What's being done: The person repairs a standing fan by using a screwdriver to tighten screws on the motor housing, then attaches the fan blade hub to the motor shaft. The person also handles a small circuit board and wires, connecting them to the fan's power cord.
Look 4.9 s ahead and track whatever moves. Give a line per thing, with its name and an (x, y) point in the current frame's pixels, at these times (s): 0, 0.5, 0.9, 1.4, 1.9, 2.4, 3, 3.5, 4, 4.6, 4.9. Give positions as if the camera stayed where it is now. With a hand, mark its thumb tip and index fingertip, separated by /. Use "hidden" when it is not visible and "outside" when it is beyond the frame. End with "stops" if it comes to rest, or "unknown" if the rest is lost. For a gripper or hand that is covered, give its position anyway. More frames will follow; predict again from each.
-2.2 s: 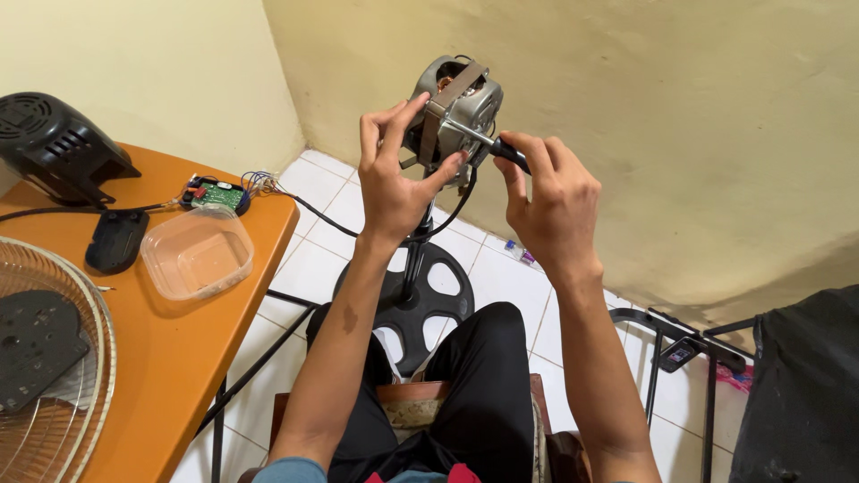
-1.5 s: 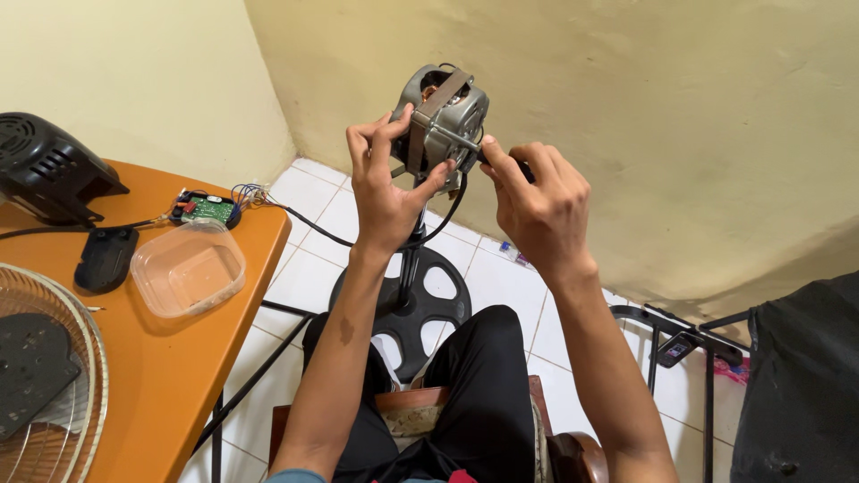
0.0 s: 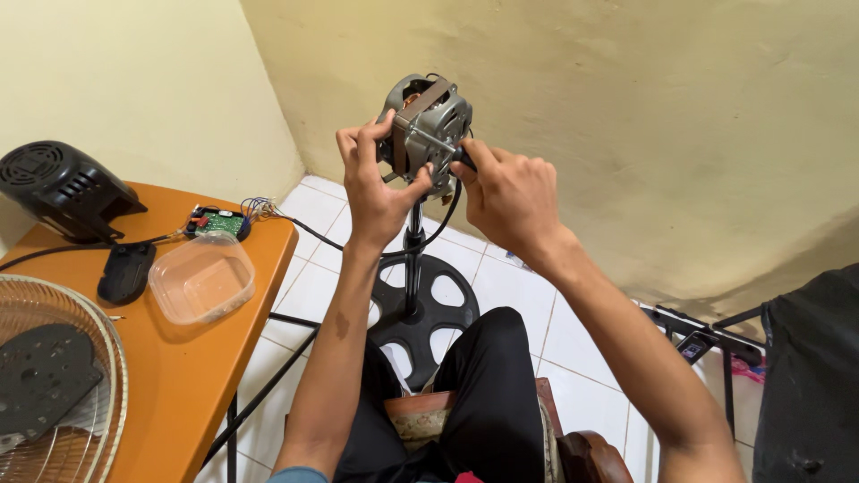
black-handled screwdriver: (459, 154) (488, 146) (488, 152) (484, 151) (484, 153) (486, 152) (479, 154) (482, 149) stops
left hand: (430, 166)/(391, 111) (424, 131)/(430, 75) (446, 101)/(454, 89) (441, 107)/(442, 92) (443, 106)/(444, 92) (446, 150)/(449, 91) stops
right hand: (458, 166)/(463, 148) (487, 155)/(492, 152) (484, 161)/(490, 156) (481, 162)/(489, 148) (479, 163)/(490, 146) (482, 163)/(493, 144) (478, 172)/(490, 144) (482, 163)/(491, 140) (469, 155)/(490, 167) (487, 134)/(470, 168) (471, 152)/(488, 161)

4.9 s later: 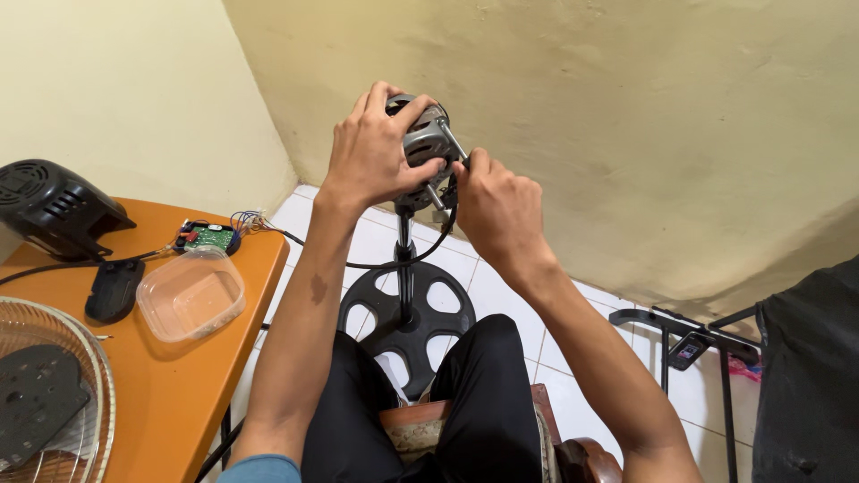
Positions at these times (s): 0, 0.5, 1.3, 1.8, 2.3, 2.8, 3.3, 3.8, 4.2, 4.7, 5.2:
black-handled screwdriver: (464, 160) (461, 161) (491, 212) (468, 194) (443, 224) (434, 246) (444, 246) (473, 152) (441, 179) (447, 174) (468, 151)
gray metal fan motor on stand: (415, 146) (413, 149) (404, 140) (411, 139) (413, 135) (424, 131) (415, 133) (416, 135) (379, 137) (397, 138) (402, 135)
left hand: (437, 165)/(432, 107) (433, 169)/(429, 107) (376, 191)/(341, 149) (390, 206)/(353, 157) (374, 194)/(363, 174) (421, 173)/(393, 152) (401, 194)/(378, 173) (415, 205)/(378, 166) (345, 182)/(334, 168) (428, 235)/(416, 211) (432, 240)/(421, 200)
right hand: (456, 165)/(474, 173) (466, 159)/(457, 182) (488, 217)/(478, 213) (438, 189)/(443, 182) (428, 230)/(423, 215) (412, 242)/(408, 235) (414, 246)/(420, 224) (450, 151)/(461, 109) (404, 189)/(422, 144) (416, 171)/(425, 139) (426, 166)/(447, 120)

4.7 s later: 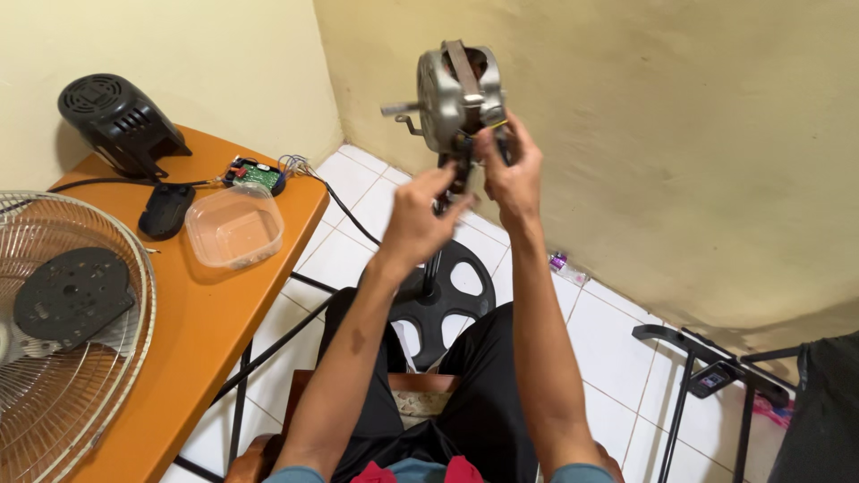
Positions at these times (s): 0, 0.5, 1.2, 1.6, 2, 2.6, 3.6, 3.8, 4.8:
black-handled screwdriver: (503, 142) (530, 121) (463, 215) (267, 234) (113, 254) (85, 258) (398, 202) (481, 214) (539, 149)
gray metal fan motor on stand: (460, 97) (466, 95) (468, 81) stops
round black perforated plate: (74, 295) (74, 295) (74, 295) (74, 295) (74, 295) (57, 293) (311, 190) (403, 196) (467, 117)
left hand: (474, 201)/(466, 175) (477, 206)/(473, 164) (360, 199)/(363, 232) (171, 237)/(168, 233) (26, 324)/outside (45, 315)/(0, 307) (249, 203)/(245, 184) (353, 200)/(352, 185) (409, 117)/(406, 87)
right hand: (475, 133)/(487, 103) (485, 130)/(513, 86) (429, 202)/(446, 219) (238, 248)/(253, 246) (95, 271)/(114, 275) (70, 273)/(86, 273) (362, 198)/(368, 195) (451, 208)/(455, 206) (509, 139)/(523, 130)

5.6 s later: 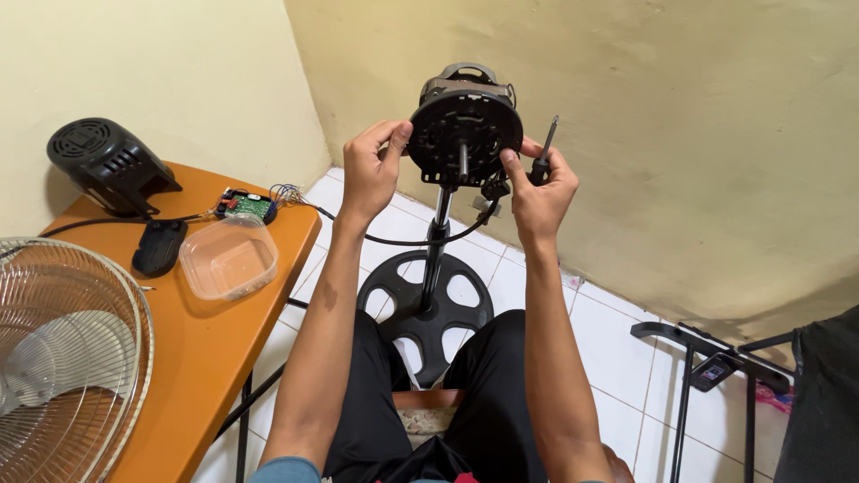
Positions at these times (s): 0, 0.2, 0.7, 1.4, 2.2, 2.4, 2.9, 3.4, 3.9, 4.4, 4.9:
black-handled screwdriver: (542, 161) (542, 158) (540, 155) (539, 157) (528, 147) (525, 146) (512, 145) (512, 140) (512, 145) stops
round black perforated plate: (464, 138) (466, 138) (465, 137) (463, 138) (459, 134) (458, 135) (444, 134) stops
left hand: (408, 124)/(414, 127) (420, 140)/(421, 125) (418, 139)/(420, 126) (417, 139)/(417, 129) (415, 135)/(415, 118) (411, 135)/(411, 119) (395, 134)/(392, 129) (393, 140)/(397, 131) (390, 144)/(397, 132) (393, 142)/(394, 127) (390, 143)/(393, 127)
right hand: (509, 151)/(517, 148) (510, 144)/(518, 143) (508, 144)/(516, 144) (505, 145)/(515, 143) (504, 136)/(504, 135) (502, 137)/(498, 130) (487, 138)/(486, 132) (490, 134)/(490, 132) (491, 140)/(488, 146) stops

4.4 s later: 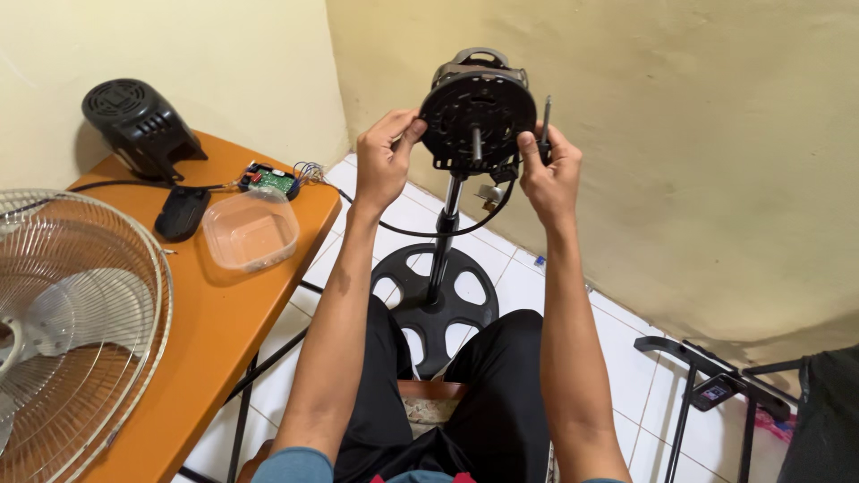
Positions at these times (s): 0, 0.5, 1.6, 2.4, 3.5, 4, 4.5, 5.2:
black-handled screwdriver: (544, 138) (541, 139) (543, 142) (558, 173) (208, 230) (193, 246) (203, 256) (128, 243)
round black perforated plate: (478, 125) (476, 123) (476, 123) (478, 151) (130, 238) (127, 267) (147, 279) (70, 289)
wire fan grille with blades: (21, 335) (21, 335) (21, 335) (21, 335) (21, 335) (17, 344) (11, 352) (6, 352)
left hand: (425, 121)/(427, 107) (423, 121)/(426, 106) (422, 124)/(425, 110) (420, 159)/(414, 146) outside (47, 425)/outside (39, 434)/(21, 401) outside
right hand: (524, 130)/(519, 131) (522, 131)/(515, 130) (522, 132)/(515, 131) (528, 161)/(531, 155) (177, 221)/(184, 233) (164, 246)/(171, 256) (174, 257)/(189, 270) (99, 256)/(110, 259)

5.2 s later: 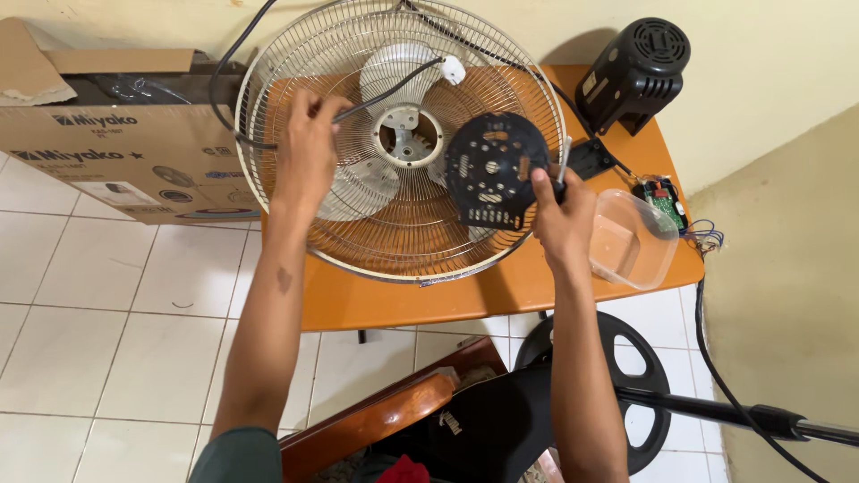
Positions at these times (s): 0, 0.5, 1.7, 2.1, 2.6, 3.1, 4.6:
black-handled screwdriver: (560, 182) (539, 170) (540, 193) (544, 195) (517, 171) (522, 183) (489, 196)
round black perforated plate: (497, 169) (482, 167) (490, 182) (490, 183) (469, 163) (466, 165) (431, 180)
black power cord with white plug: (275, 146) (277, 152) (288, 168) (287, 160) (265, 181) stops
left hand: (327, 129)/(349, 110) (358, 162)/(348, 146) (383, 182)/(362, 159) (383, 173)/(373, 145) (413, 199)/(419, 171) (427, 209)/(419, 144) (407, 174)/(401, 162)
right hand: (538, 172)/(534, 177) (520, 160)/(524, 165) (524, 186)/(530, 197) (525, 184)/(527, 189) (495, 161)/(500, 168) (497, 172)/(502, 175) (470, 191)/(475, 192)

